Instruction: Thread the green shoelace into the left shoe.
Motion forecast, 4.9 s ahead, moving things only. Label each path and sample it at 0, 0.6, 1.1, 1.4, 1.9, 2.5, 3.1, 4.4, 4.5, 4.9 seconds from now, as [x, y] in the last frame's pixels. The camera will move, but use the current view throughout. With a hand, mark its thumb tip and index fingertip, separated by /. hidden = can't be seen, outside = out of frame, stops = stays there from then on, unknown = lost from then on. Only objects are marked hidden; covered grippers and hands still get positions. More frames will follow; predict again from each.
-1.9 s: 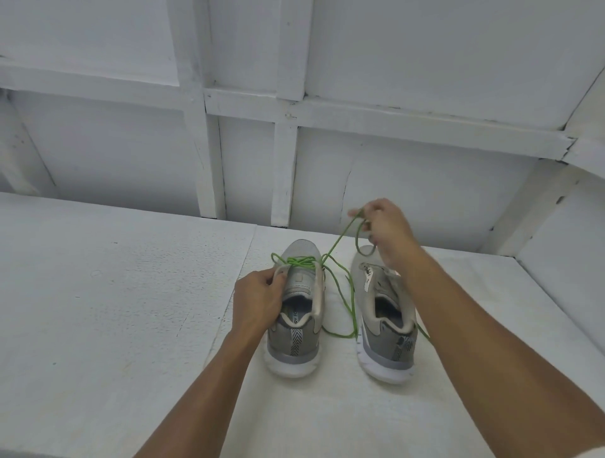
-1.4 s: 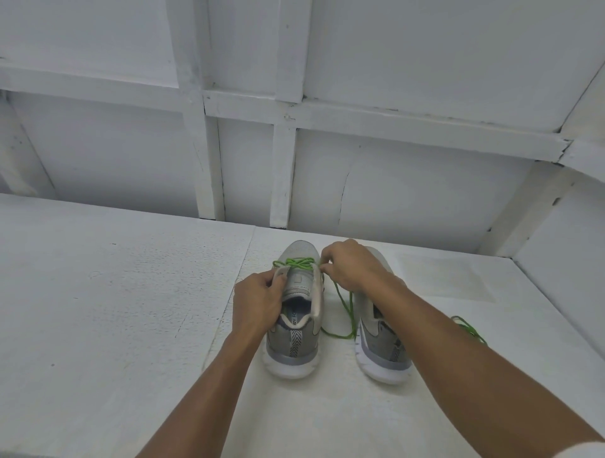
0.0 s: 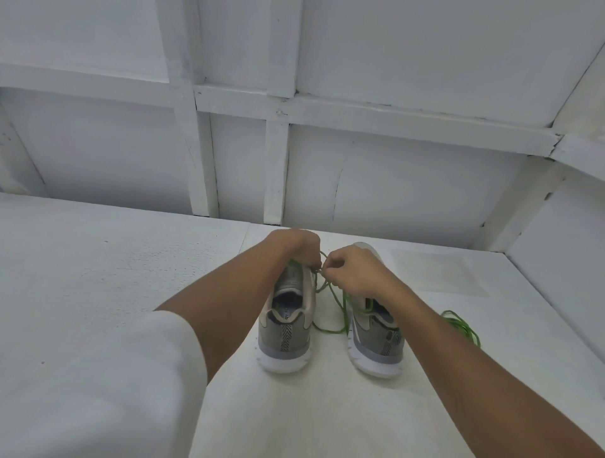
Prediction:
green shoelace: [323, 279] [318, 262] [314, 262] [336, 274] [321, 262] [320, 260] [311, 259] [285, 261] stops
left hand: [313, 265]/[306, 266] [337, 207]/[339, 215] [348, 228]/[344, 227] [339, 266]/[342, 258] [295, 204]/[303, 206] [227, 205]/[233, 212] [310, 205]/[298, 196] [264, 256]/[272, 262] [263, 258]/[274, 263] [262, 257]/[262, 279]
right hand: [328, 270]/[322, 275] [335, 229]/[344, 221] [332, 224]/[330, 244] [344, 200]/[343, 203] [363, 181]/[359, 181] [355, 198]/[355, 194] [304, 226]/[299, 213] [291, 261]/[287, 265] stops

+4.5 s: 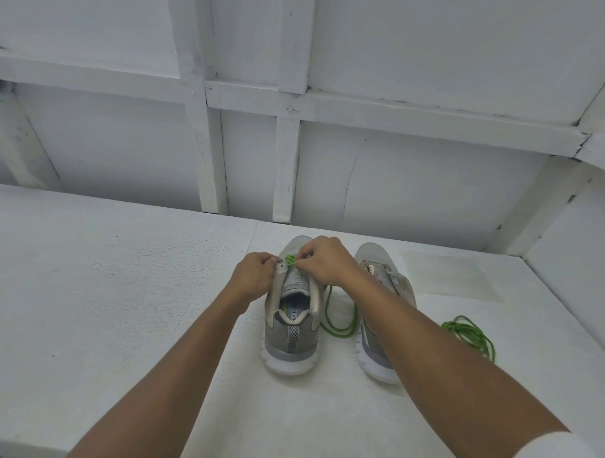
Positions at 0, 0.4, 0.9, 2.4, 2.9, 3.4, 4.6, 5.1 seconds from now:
left hand: [271, 257]/[282, 262] [270, 256]/[270, 278] [271, 257]/[271, 278] [270, 250]/[277, 253] [244, 227]/[242, 198] [235, 211]/[240, 214] [280, 259]/[275, 263] [281, 259]/[276, 264]
right hand: [300, 263]/[293, 267] [298, 262]/[290, 266] [296, 262]/[289, 264] [316, 273]/[323, 292] [318, 275]/[323, 291] [317, 277]/[322, 293] [355, 282]/[345, 287] [365, 303]/[359, 314]

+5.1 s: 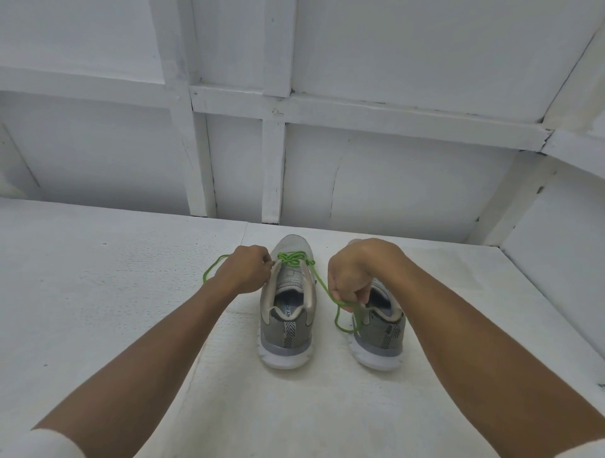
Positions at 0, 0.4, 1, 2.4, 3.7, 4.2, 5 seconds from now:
green shoelace: [294, 258] [294, 258] [294, 259] [294, 258] [292, 258] [297, 259] [303, 266]
left hand: [273, 258]/[267, 263] [272, 258]/[267, 263] [271, 259]/[267, 266] [268, 259]/[264, 268] [261, 235]/[265, 236] [291, 254]/[294, 252] [298, 258]/[303, 257]
right hand: [355, 295]/[350, 306] [336, 251]/[332, 252] [327, 263]/[325, 263] [336, 263]/[337, 268] [345, 249]/[340, 243] [313, 261]/[312, 272] [321, 275]/[313, 274]

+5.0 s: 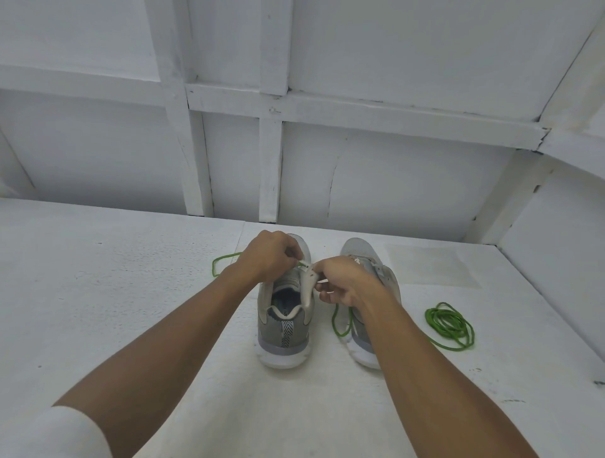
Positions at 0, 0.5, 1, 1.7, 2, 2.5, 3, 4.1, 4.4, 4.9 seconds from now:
green shoelace: [301, 265] [303, 265] [302, 261] [290, 257] [299, 256] [296, 257] [302, 257] stops
left hand: [295, 257]/[300, 256] [297, 259]/[303, 257] [301, 258]/[302, 248] [274, 265]/[270, 265] [274, 265]/[273, 266] [273, 265]/[272, 264] [274, 265]/[271, 266] [319, 231]/[314, 235] [330, 194]/[330, 198] [335, 225]/[337, 225]
right hand: [319, 274]/[310, 273] [318, 273]/[311, 273] [317, 258]/[310, 270] [325, 258]/[326, 245] [393, 170]/[397, 162] [321, 234]/[317, 237] [392, 173]/[390, 171] [321, 257]/[318, 267] [335, 232]/[332, 236] [353, 218]/[345, 215]

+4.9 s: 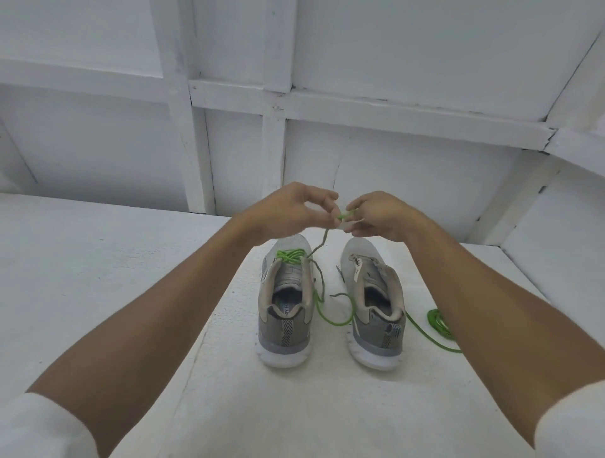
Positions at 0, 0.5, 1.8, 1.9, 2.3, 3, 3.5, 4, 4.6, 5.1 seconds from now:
green shoelace: [306, 258] [315, 261] [287, 258] [286, 257] [286, 257] [284, 259] [282, 257] [291, 256] stops
left hand: [339, 224]/[340, 224] [308, 258]/[308, 251] [256, 265]/[271, 271] [256, 266]/[272, 271] [256, 267]/[272, 276] [256, 267]/[268, 278] [257, 252]/[261, 255] [188, 179]/[191, 175] [203, 205]/[205, 199] [260, 247]/[259, 254]
right hand: [356, 217]/[348, 214] [361, 181]/[353, 179] [280, 257]/[276, 263] [279, 258]/[277, 263] [282, 257]/[277, 263] [277, 258]/[274, 262] [291, 263]/[282, 247] [308, 273]/[317, 293] stops

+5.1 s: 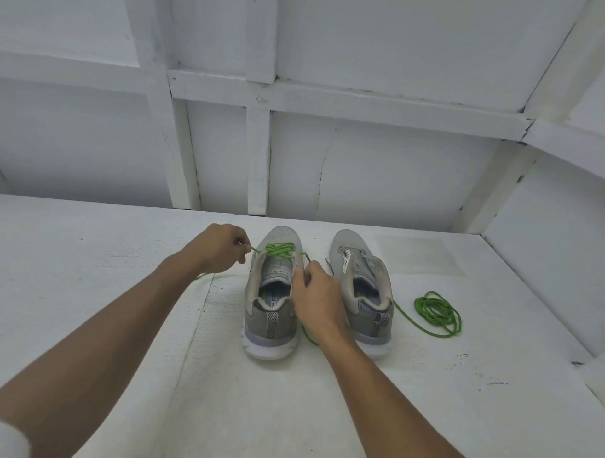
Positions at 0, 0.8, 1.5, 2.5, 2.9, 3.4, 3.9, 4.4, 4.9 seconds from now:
green shoelace: [279, 249] [284, 254] [291, 255] [293, 256] [294, 257] [281, 250] [282, 251] [289, 251] [310, 252]
left hand: [249, 242]/[248, 249] [285, 244]/[288, 245] [288, 251]/[293, 247] [288, 253]/[297, 251] [292, 260]/[296, 252] [262, 265]/[246, 269] [263, 266]/[250, 271] [266, 257]/[258, 254] [303, 250]/[307, 235]
right hand: [300, 265]/[303, 283] [301, 255]/[300, 273] [311, 265]/[296, 272] [310, 263]/[295, 269] [309, 254]/[297, 260] [327, 244]/[315, 243] [305, 252]/[301, 247] [327, 229]/[325, 234] [322, 243]/[318, 248]

